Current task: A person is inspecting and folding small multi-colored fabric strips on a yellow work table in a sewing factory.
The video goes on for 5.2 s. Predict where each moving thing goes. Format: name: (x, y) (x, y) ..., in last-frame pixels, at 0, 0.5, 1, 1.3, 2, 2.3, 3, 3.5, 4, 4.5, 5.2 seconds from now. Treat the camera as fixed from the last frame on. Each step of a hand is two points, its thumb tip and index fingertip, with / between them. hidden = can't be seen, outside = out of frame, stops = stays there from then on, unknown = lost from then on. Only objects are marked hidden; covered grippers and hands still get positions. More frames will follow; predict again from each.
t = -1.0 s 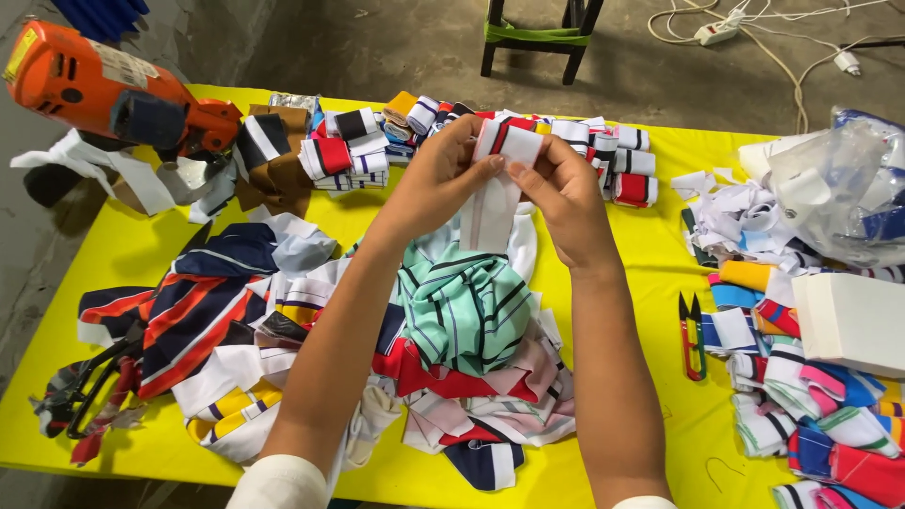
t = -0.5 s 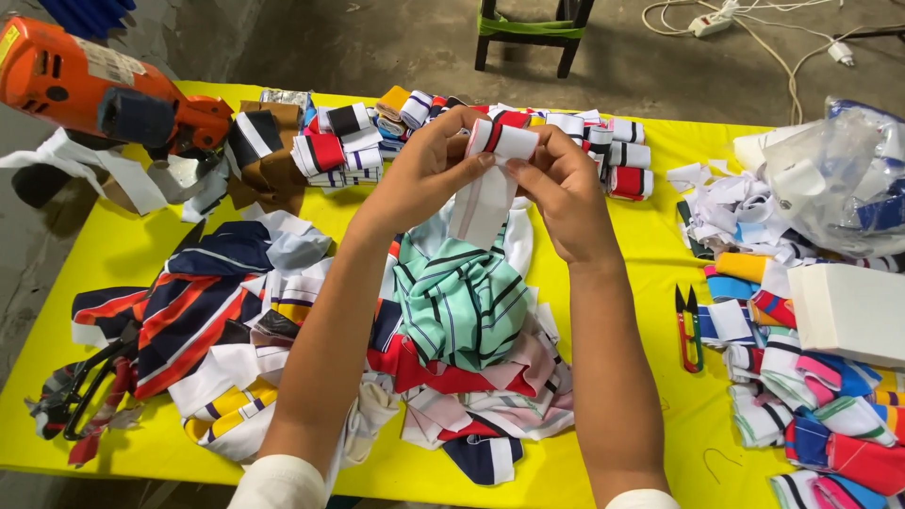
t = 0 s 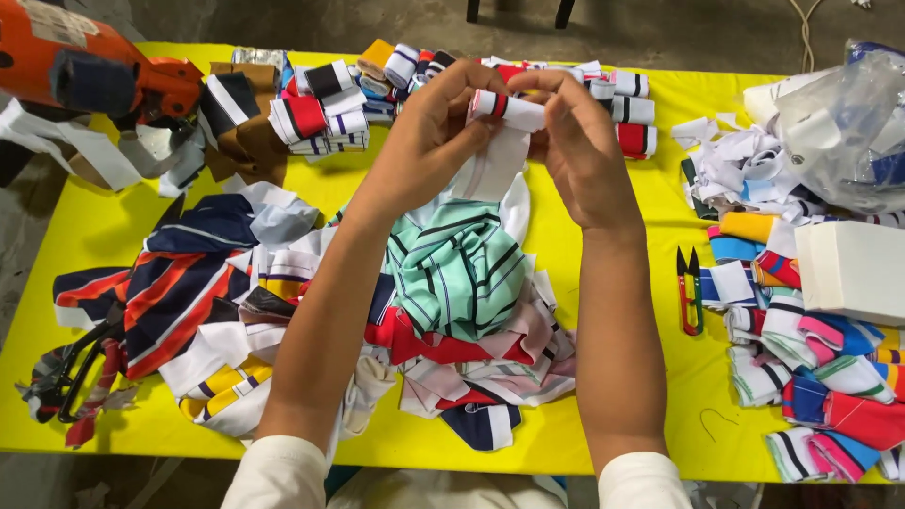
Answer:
white fabric strip with red and black stripe: (505, 117) (514, 105) (510, 135) (500, 111) (469, 79) (368, 55) (515, 118) (525, 123) (504, 116) (500, 108) (496, 103)
left hand: (493, 122)/(502, 104) (506, 115)/(509, 92) (468, 110)/(509, 100) (485, 91)/(482, 110) (448, 64)/(446, 49) (324, 22)/(326, 8) (504, 102)/(505, 94) (479, 81)/(515, 94) (487, 101)/(483, 67) (491, 104)/(491, 97) (484, 94)/(476, 107)
right hand: (543, 109)/(515, 90) (519, 120)/(521, 91) (548, 109)/(536, 103) (526, 106)/(553, 49) (460, 135)/(457, 127) (416, 186)/(420, 196) (519, 129)/(522, 99) (531, 118)/(541, 98) (568, 94)/(540, 64) (526, 109)/(521, 98) (494, 126)/(549, 30)

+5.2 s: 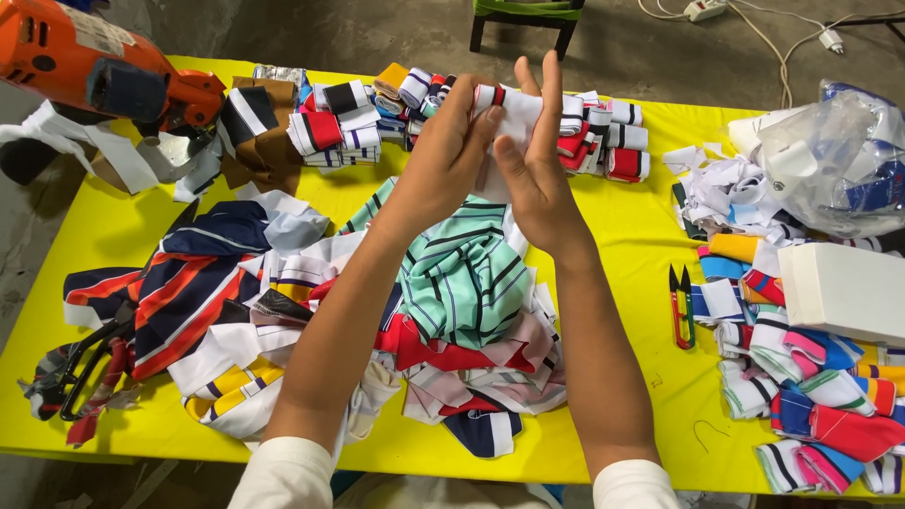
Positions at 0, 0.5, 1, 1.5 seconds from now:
left hand: (497, 111)/(489, 123) (494, 110)/(487, 112) (510, 130)/(515, 114) (487, 137)/(519, 117)
right hand: (507, 140)/(557, 59) (519, 128)/(526, 89) (530, 127)/(530, 107) (549, 137)/(535, 114)

